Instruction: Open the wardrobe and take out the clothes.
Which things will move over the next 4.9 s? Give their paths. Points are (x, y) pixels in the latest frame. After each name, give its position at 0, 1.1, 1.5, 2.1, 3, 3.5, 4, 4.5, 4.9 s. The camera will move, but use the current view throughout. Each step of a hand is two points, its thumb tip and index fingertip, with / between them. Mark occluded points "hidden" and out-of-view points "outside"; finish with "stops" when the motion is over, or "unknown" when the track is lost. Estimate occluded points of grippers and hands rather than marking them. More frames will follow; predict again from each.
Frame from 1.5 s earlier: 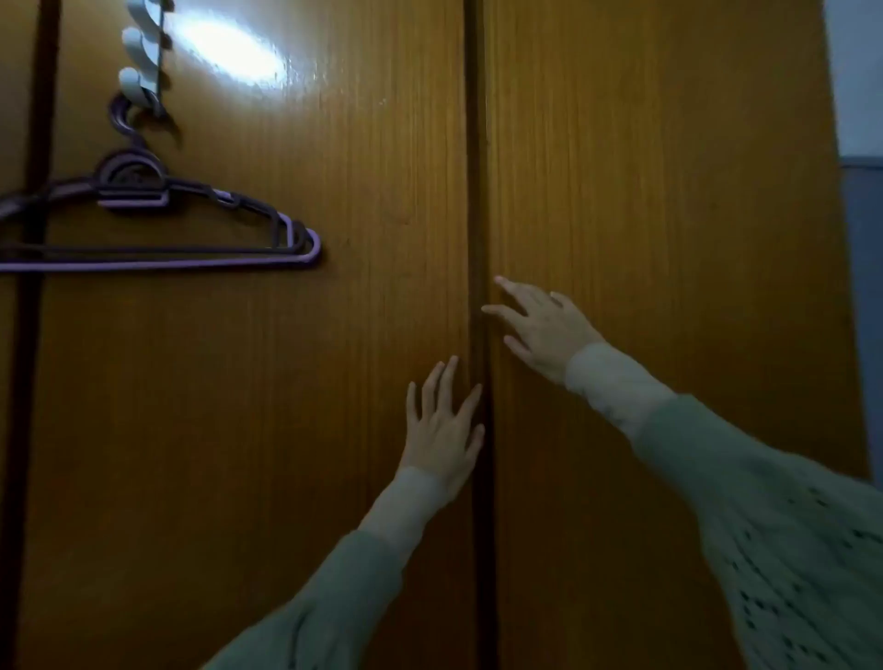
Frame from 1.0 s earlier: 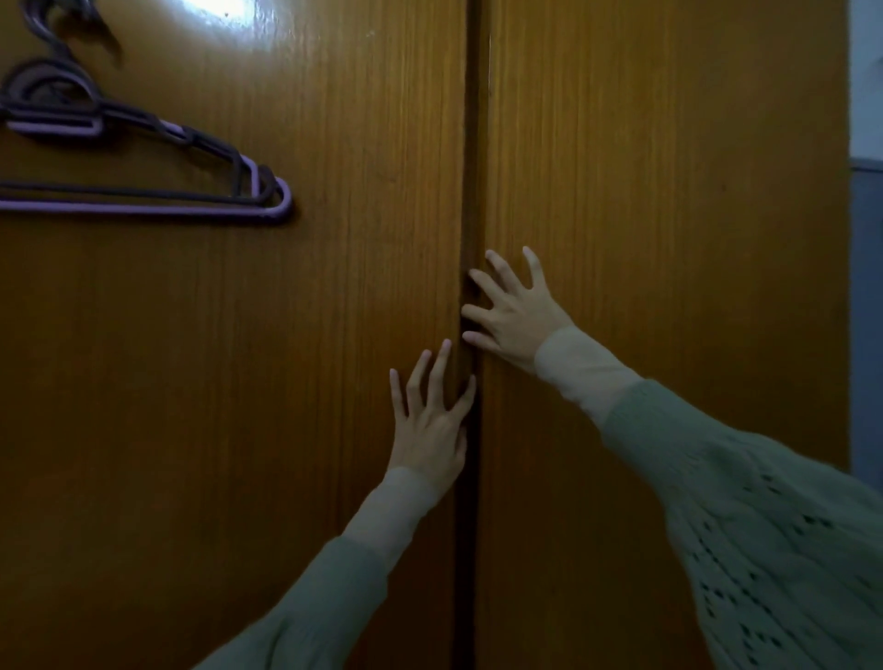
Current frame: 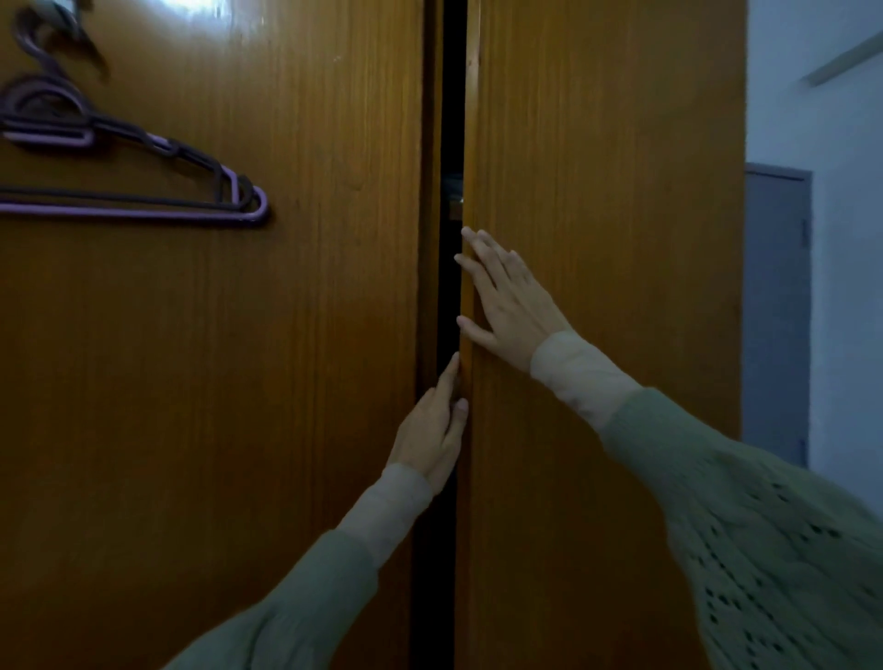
wooden wardrobe door: (607, 318) (841, 385) outside (735, 348) stops
left hand: (472, 394)/(461, 348) outside outside (879, 562)/(874, 488) (549, 405)/(547, 384) (528, 350)/(492, 325) (519, 355)/(448, 350) (504, 365)/(476, 342) (510, 361)/(478, 347)
right hand: (457, 314)/(463, 253) outside outside outside (620, 428)/(618, 390) (593, 375)/(624, 354) (570, 359)/(608, 350) (588, 358)/(606, 320) (520, 357)/(533, 349)

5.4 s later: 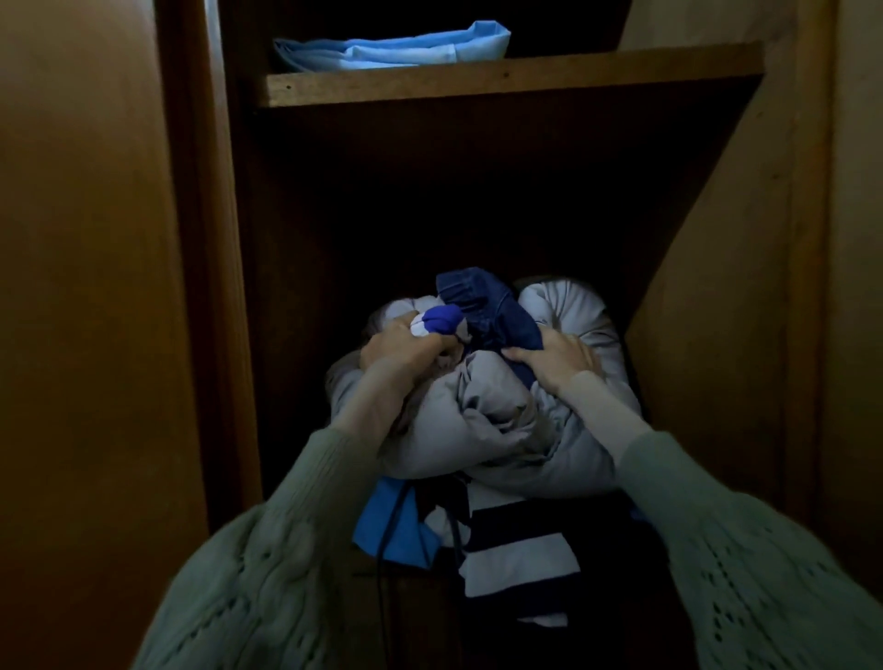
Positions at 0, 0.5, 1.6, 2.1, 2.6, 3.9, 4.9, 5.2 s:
bundle of grey jacket and jeans: (486, 384) (483, 331) hidden hidden hidden hidden hidden hidden
left hand: (453, 337)/(427, 321) (456, 278)/(432, 268) unknown
right hand: (501, 344)/(523, 335) (505, 267)/(522, 249) unknown

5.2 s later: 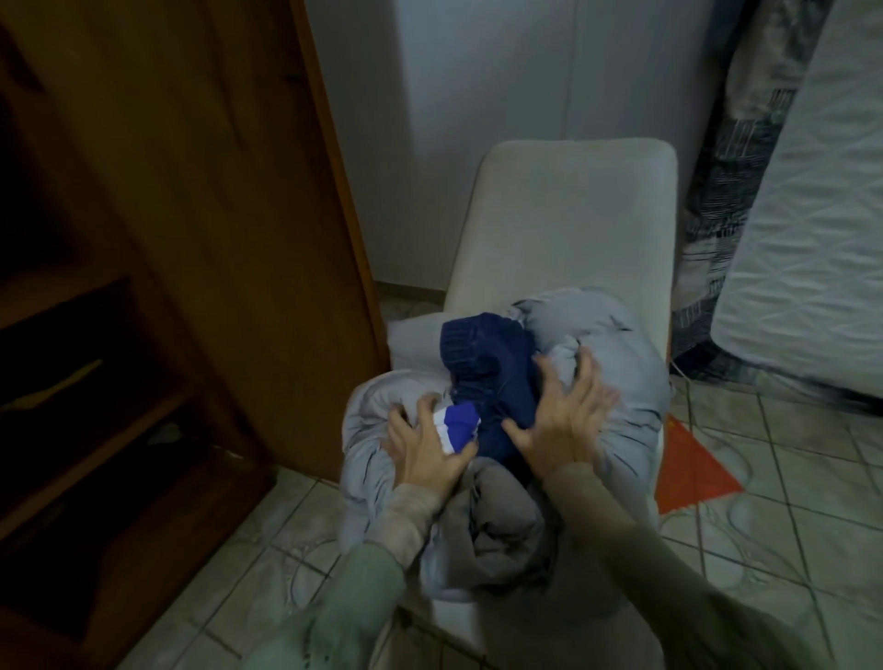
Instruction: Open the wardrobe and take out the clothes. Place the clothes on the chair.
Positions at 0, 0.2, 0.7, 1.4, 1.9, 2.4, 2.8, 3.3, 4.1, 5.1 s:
left hand: (478, 438)/(435, 395) (483, 431)/(438, 370) (470, 466)/(445, 401) (200, 61)/(210, 25) outside outside outside outside outside outside
right hand: (501, 437)/(538, 373) (487, 429)/(507, 348) (491, 435)/(494, 382) (303, 14)/(294, 0) outside outside outside outside outside outside

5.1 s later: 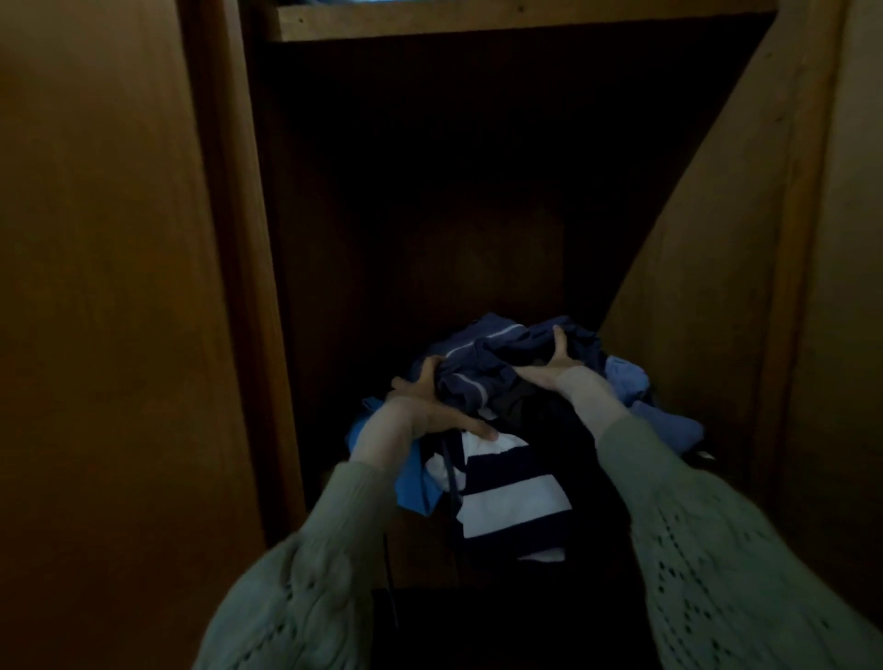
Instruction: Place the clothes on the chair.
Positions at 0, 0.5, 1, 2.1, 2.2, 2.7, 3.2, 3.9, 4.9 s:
pile of navy, striped and blue clothes: (504, 421) (508, 416) (488, 442) (469, 451) (469, 452) (467, 462) outside hidden outside
left hand: (490, 427)/(437, 357) (474, 398)/(449, 365) (451, 403)/(437, 371) (458, 439)/(409, 373) (454, 432)/(413, 374) (459, 440)/(406, 356) (305, 575)/(253, 408) outside outside
right hand: (493, 335)/(553, 335) (542, 378)/(533, 365) (536, 384)/(528, 354) (514, 395)/(516, 380) (516, 395)/(516, 381) (553, 407)/(559, 342) (480, 504)/(477, 426) outside outside

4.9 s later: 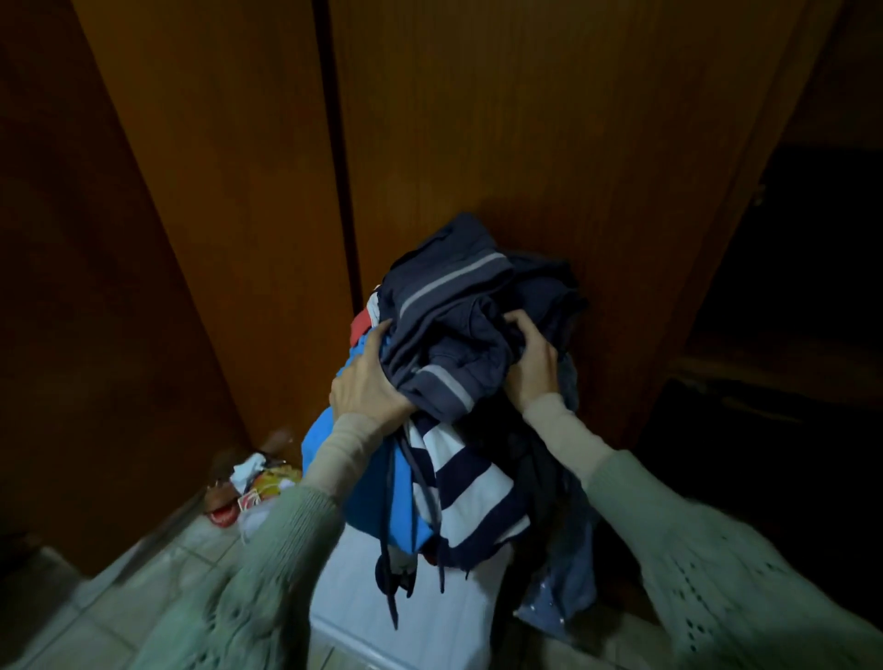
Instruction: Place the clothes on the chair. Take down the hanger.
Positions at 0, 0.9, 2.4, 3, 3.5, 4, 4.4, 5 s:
pile of navy, striped and blue clothes: (455, 407) (432, 592) (456, 564) hidden hidden hidden hidden hidden
left hand: (423, 378)/(390, 315) (405, 590)/(378, 525) (464, 419)/(465, 388) outside unknown
right hand: (501, 357)/(496, 332) (454, 553)/(445, 530) (516, 425)/(502, 403) outside unknown

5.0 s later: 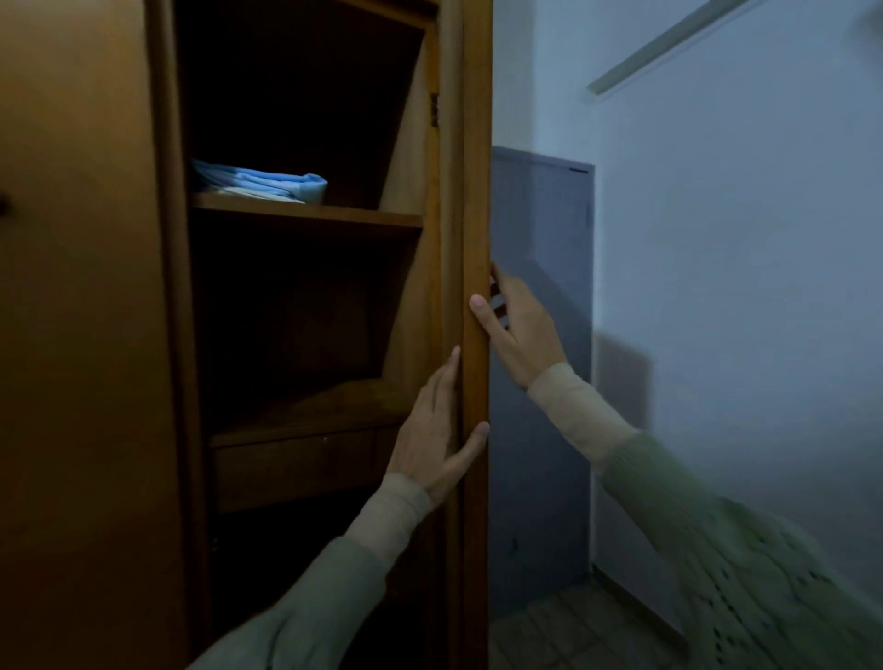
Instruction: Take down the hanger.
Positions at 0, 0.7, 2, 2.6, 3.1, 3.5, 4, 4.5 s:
wooden wardrobe door: (473, 345) (331, 312) (313, 305) (12, 60) stops
left hand: (496, 418)/(457, 345) (244, 392)/(234, 338) (190, 388)/(188, 338) (81, 411)/(94, 357) outside outside outside outside
right hand: (469, 293)/(482, 258) (232, 306)/(268, 247) (235, 337)/(221, 285) (114, 356)/(105, 307) outside outside outside outside

